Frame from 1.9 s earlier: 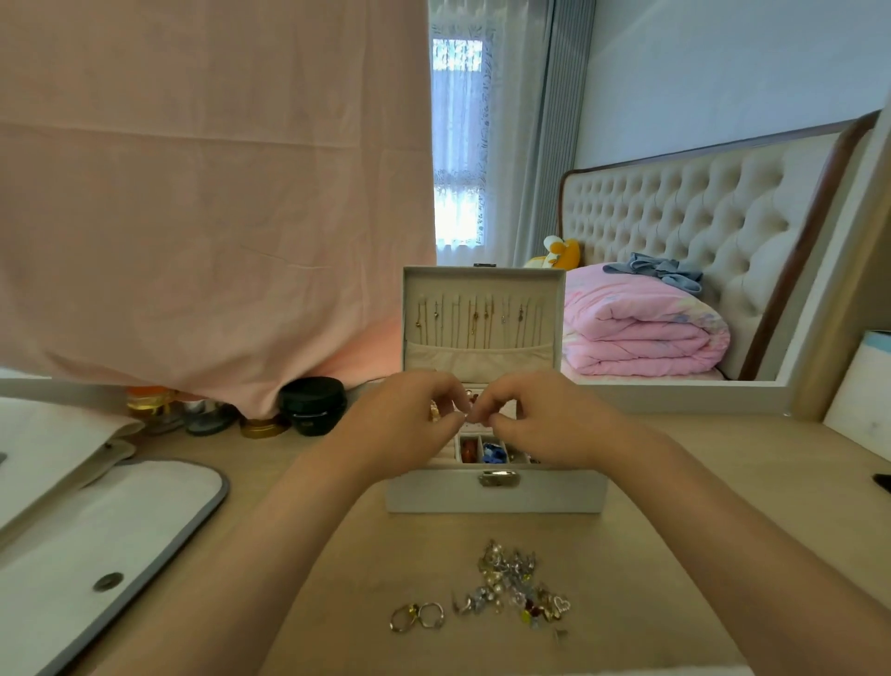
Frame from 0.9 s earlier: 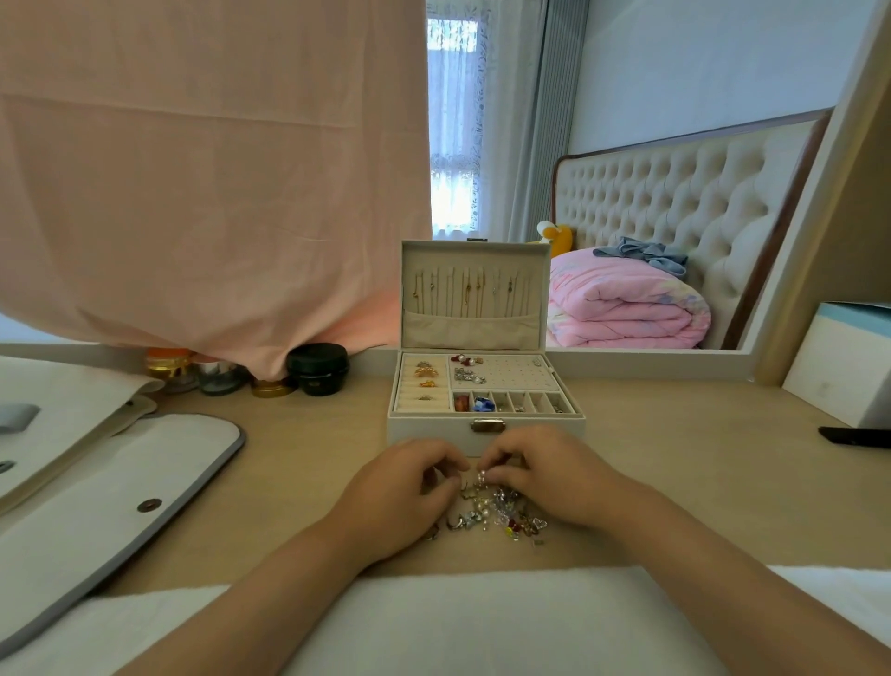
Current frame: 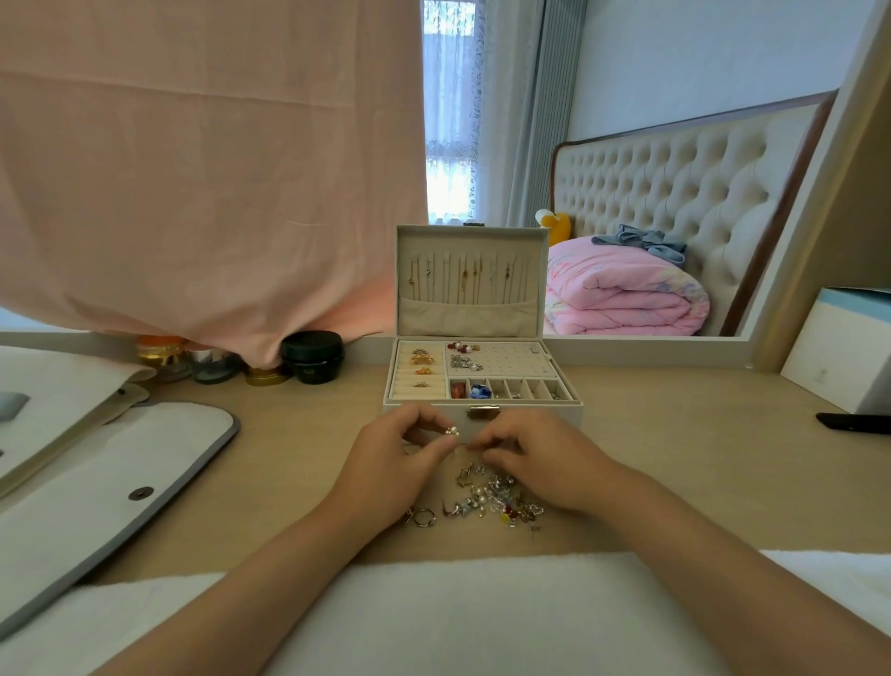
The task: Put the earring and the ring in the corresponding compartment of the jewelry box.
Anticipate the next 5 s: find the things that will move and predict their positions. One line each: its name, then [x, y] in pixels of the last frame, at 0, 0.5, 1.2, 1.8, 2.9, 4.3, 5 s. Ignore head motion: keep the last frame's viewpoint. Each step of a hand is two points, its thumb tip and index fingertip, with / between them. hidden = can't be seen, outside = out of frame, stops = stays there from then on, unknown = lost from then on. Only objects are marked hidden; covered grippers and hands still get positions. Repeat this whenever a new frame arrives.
pearl drop earring: [451, 431] [435, 417] [442, 439] [445, 435] hidden hidden hidden
small silver stud earring: hidden [464, 455] [464, 446] [462, 437] [507, 341] [490, 352] [490, 352]
small crystal stud earring: hidden hidden hidden hidden hidden [489, 311] [504, 331]
left hand: [455, 438]/[454, 425] [439, 421]/[447, 403] [459, 442]/[462, 434] [464, 440]/[479, 425] [497, 352]/[504, 345] [487, 305]/[495, 318] [505, 348]/[507, 345]
right hand: [479, 453]/[464, 443] [469, 449]/[463, 451] [469, 435]/[465, 429] [465, 443]/[464, 416] [508, 347]/[507, 335] [493, 313]/[492, 306] [505, 333]/[502, 330]

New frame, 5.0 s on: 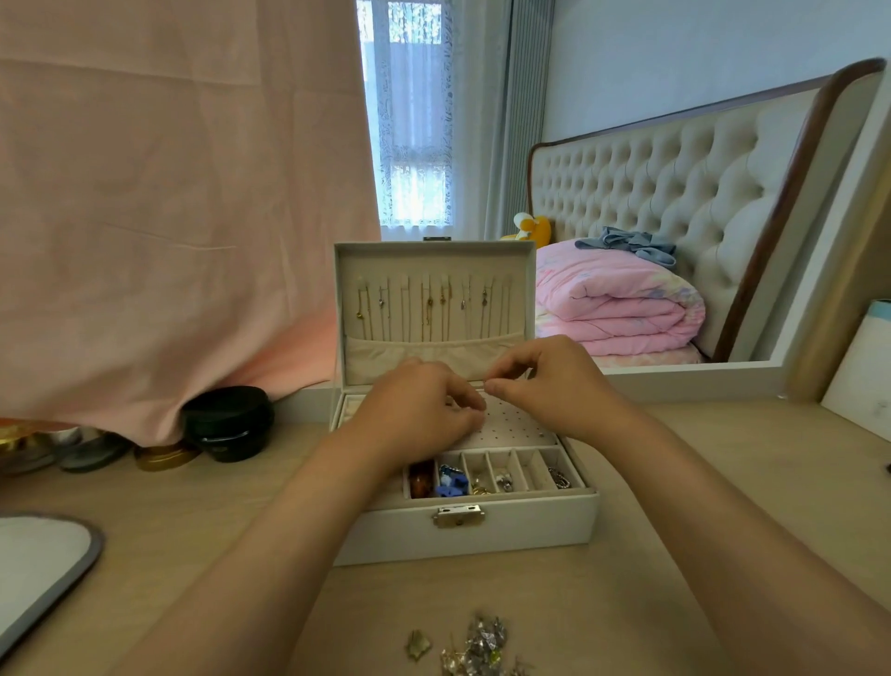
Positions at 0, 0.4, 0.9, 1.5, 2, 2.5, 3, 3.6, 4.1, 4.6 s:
small crystal stud earring: [484, 383] [471, 407] [464, 391] [455, 370] [462, 367] [461, 373] [456, 362] [464, 393] [447, 409] [443, 416]
left hand: [487, 406]/[489, 399] [465, 378]/[470, 374] [438, 354]/[448, 358] [451, 354]/[458, 361] [459, 356]/[469, 374] [456, 369]/[467, 366] [455, 362]/[459, 369] [455, 409]/[454, 402] [422, 332]/[423, 333] [428, 337]/[433, 332]
right hand: [485, 384]/[481, 382] [468, 409]/[468, 411] [461, 417]/[454, 421] [465, 389]/[459, 374] [465, 374]/[461, 367] [465, 372]/[470, 392] [454, 375]/[449, 356] [462, 390]/[456, 370] [446, 405]/[444, 402] [444, 411]/[436, 414]

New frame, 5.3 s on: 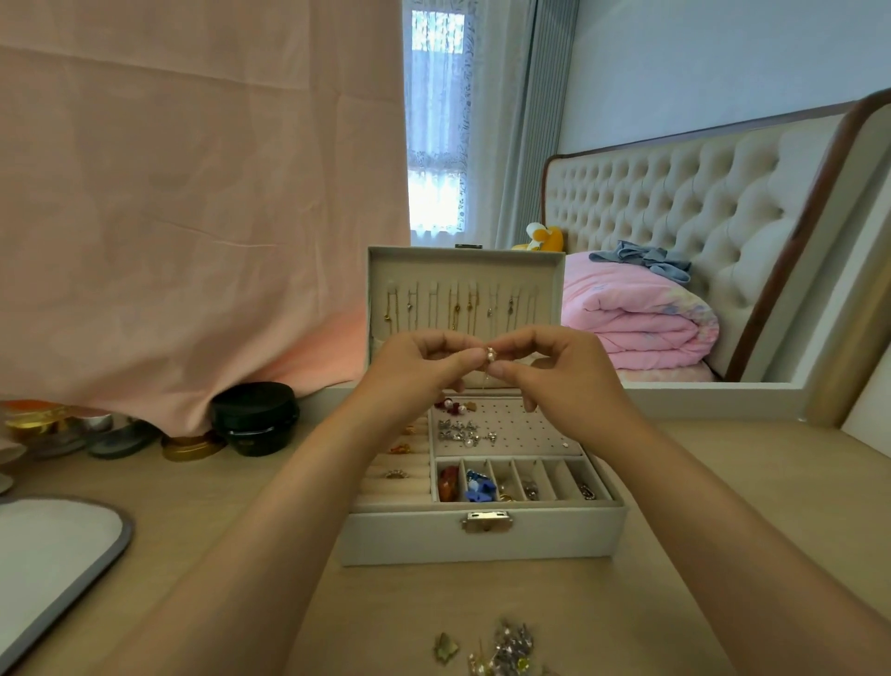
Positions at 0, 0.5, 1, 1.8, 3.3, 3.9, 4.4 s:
pearl drop earring: [490, 355] [499, 357] hidden hidden [498, 407] stops
pearl drop earring: hidden hidden hidden hidden hidden [442, 618] [392, 575]
left hand: [484, 351]/[489, 348] [494, 353]/[494, 349] [473, 401]/[481, 384] [472, 409]/[479, 394] [400, 617]/[410, 617] [446, 657]/[442, 600] [404, 585]/[414, 565]
right hand: [490, 365]/[489, 350] [503, 354]/[500, 343] [508, 385]/[504, 382] [496, 392]/[488, 394] [478, 617]/[456, 625] [446, 592]/[446, 614] [449, 602]/[430, 602]

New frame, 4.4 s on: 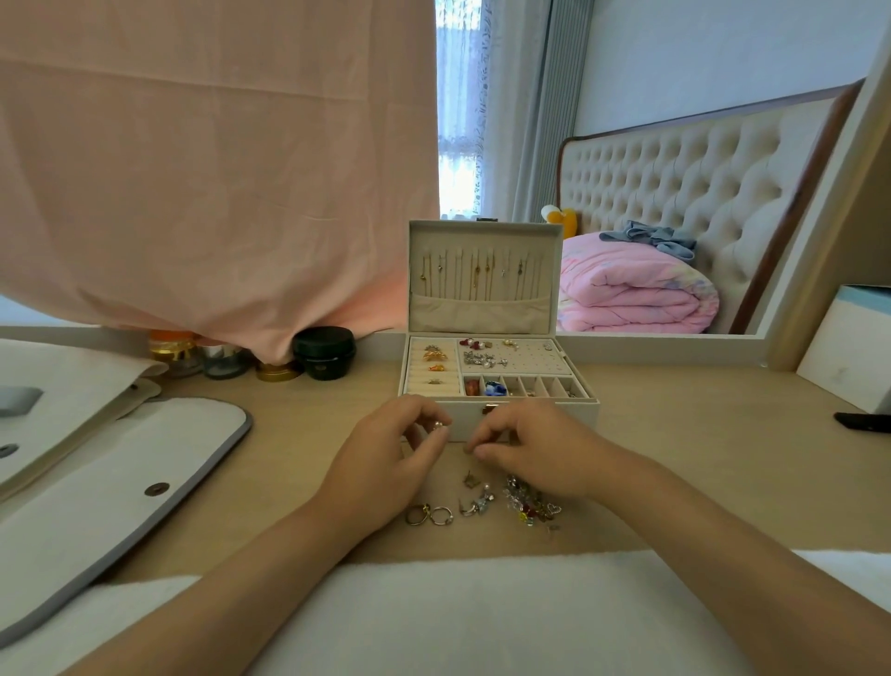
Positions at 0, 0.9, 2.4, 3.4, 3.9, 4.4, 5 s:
gold clover earring: [471, 481] [494, 393] [497, 342] stops
pearl drop earring: [439, 425] [466, 407] hidden hidden [511, 298] [526, 336] [514, 340]
left hand: [446, 431]/[452, 420] [480, 412]/[476, 409] [481, 303]/[480, 305] [509, 291]/[502, 299] [509, 296]/[513, 296] [507, 335]/[524, 331] [504, 337]/[512, 327]
right hand: [474, 450]/[462, 449] [487, 405]/[482, 383] [494, 339]/[492, 340] [499, 313]/[498, 296] [513, 297]/[512, 292] [530, 334]/[529, 334] [517, 337]/[515, 339]

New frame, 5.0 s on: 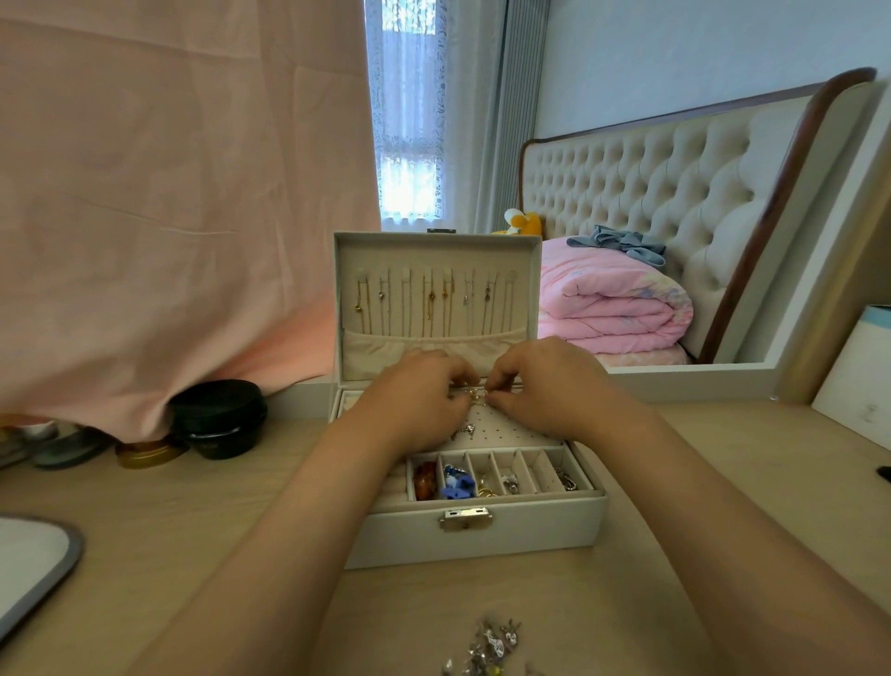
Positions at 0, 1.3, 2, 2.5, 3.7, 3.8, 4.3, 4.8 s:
pearl drop earring: [483, 392] hidden [498, 402] stops
small silver earring: hidden hidden [502, 641] [492, 601] [491, 488] [493, 437] [482, 394] [483, 397]
left hand: [470, 390]/[480, 373] [462, 412]/[472, 387] [485, 637]/[495, 589] [501, 658]/[514, 592] [488, 533]/[496, 505] [482, 473]/[487, 454] [459, 398]/[465, 384] [470, 413]/[486, 406]
right hand: [487, 389]/[485, 390] [467, 441]/[464, 445] [507, 636]/[494, 630] [493, 603]/[491, 576] [500, 483]/[499, 488] [495, 439]/[494, 442] [480, 403]/[477, 380] [490, 404]/[473, 383]

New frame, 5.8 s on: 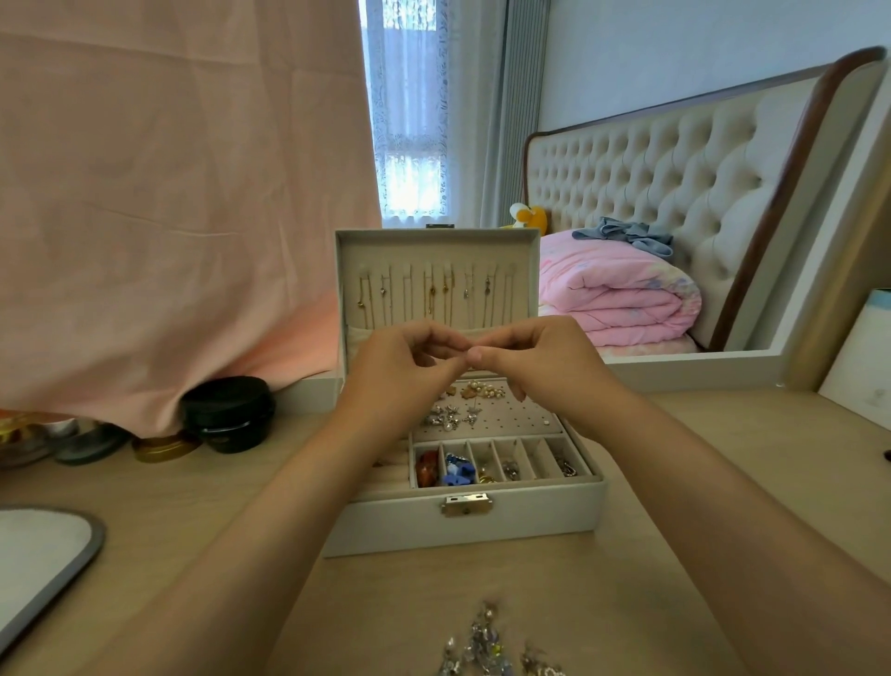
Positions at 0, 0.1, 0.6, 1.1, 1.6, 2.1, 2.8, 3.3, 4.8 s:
small silver earring: [468, 354] [472, 359] [489, 384] [466, 395] [467, 405] hidden hidden hidden hidden
small silver earring: hidden hidden hidden hidden [450, 359] [461, 355] [457, 347] [480, 407] [470, 427]
left hand: [475, 354]/[471, 344] [475, 362]/[474, 349] [478, 393]/[484, 386] [450, 338]/[455, 344] [451, 342]/[459, 353] [455, 342]/[466, 369] [459, 340]/[471, 357] [472, 406]/[485, 406] [458, 466]/[470, 458]
right hand: [472, 352]/[470, 347] [478, 355]/[474, 352] [490, 384]/[487, 382] [468, 395]/[468, 392] [467, 400]/[463, 402] [461, 361]/[457, 342] [461, 353]/[459, 336] [481, 415]/[479, 413] [489, 469]/[471, 476]

